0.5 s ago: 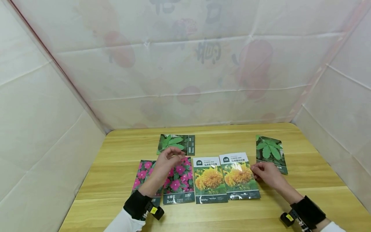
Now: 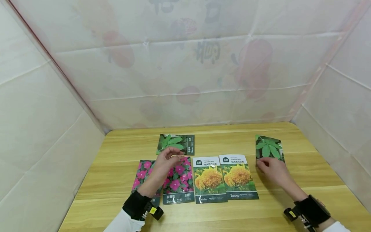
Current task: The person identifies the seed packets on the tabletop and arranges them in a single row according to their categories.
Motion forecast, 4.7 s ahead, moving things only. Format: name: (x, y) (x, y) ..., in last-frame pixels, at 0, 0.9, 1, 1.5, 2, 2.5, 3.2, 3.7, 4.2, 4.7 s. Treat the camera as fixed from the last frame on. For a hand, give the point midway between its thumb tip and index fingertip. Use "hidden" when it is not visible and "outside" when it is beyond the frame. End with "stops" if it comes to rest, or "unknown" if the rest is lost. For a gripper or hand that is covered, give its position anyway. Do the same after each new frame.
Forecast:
green mimosa seed packet: (270, 152) (270, 152) (270, 152) (270, 153) (271, 153) (273, 151) (275, 149) (272, 160) (270, 170) (269, 173)
right hand: (256, 164) (284, 149) (284, 151) (278, 158) (276, 158) (279, 153) (287, 143) (283, 152) (279, 161) (277, 165)

